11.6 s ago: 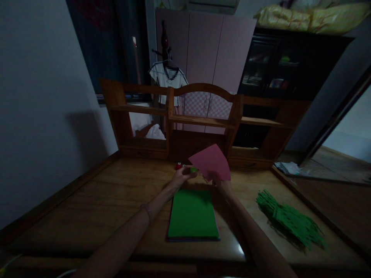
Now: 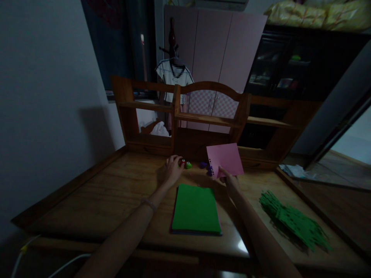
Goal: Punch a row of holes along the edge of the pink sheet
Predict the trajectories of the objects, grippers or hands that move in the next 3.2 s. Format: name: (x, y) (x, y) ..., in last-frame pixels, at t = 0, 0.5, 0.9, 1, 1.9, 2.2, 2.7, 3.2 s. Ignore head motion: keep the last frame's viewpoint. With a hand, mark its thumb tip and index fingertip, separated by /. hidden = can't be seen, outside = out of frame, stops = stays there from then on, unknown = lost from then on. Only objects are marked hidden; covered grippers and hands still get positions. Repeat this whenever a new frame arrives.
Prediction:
green hole punch: (188, 165) (188, 165) (188, 165) (188, 165) (190, 163) (190, 160) (185, 157) (184, 159)
left hand: (184, 164)/(184, 158) (189, 172)/(191, 163) (190, 173)/(193, 168) (190, 172)/(192, 168) (193, 172)/(195, 169) (191, 164)/(192, 163) (184, 159)/(183, 154) (182, 159)/(183, 154)

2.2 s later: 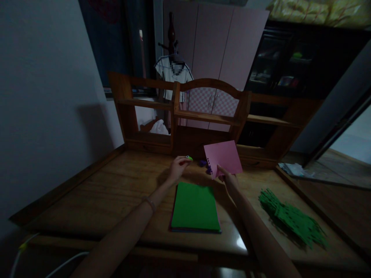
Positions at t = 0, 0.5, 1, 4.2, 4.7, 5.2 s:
pink paper sheet: (223, 158) (223, 158) (223, 158) hidden (212, 160) (210, 163)
green hole punch: (190, 158) (184, 155) (183, 157) (194, 167) (193, 166) (191, 164)
left hand: (190, 162)/(191, 161) (183, 157)/(183, 152) (181, 157)/(183, 152) (198, 170)/(198, 166) (196, 166)/(196, 165) (195, 166)/(193, 163)

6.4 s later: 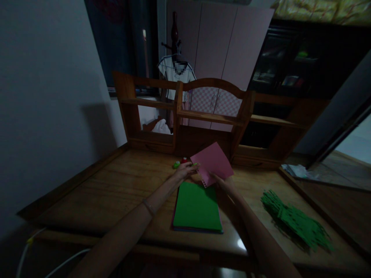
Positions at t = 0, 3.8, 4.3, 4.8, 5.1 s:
pink paper sheet: (212, 163) (228, 159) (244, 161) (223, 161) (216, 163)
left hand: (199, 166)/(198, 166) (191, 163)/(191, 169) (192, 165)/(191, 169) stops
right hand: (213, 173)/(214, 169) (224, 167)/(224, 169) (239, 166)/(238, 169) (222, 167)/(223, 166) (216, 170)/(218, 168)

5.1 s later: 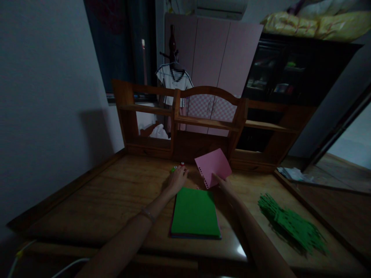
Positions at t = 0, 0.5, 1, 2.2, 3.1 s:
pink paper sheet: (213, 168) (214, 168) (211, 170) hidden (232, 166)

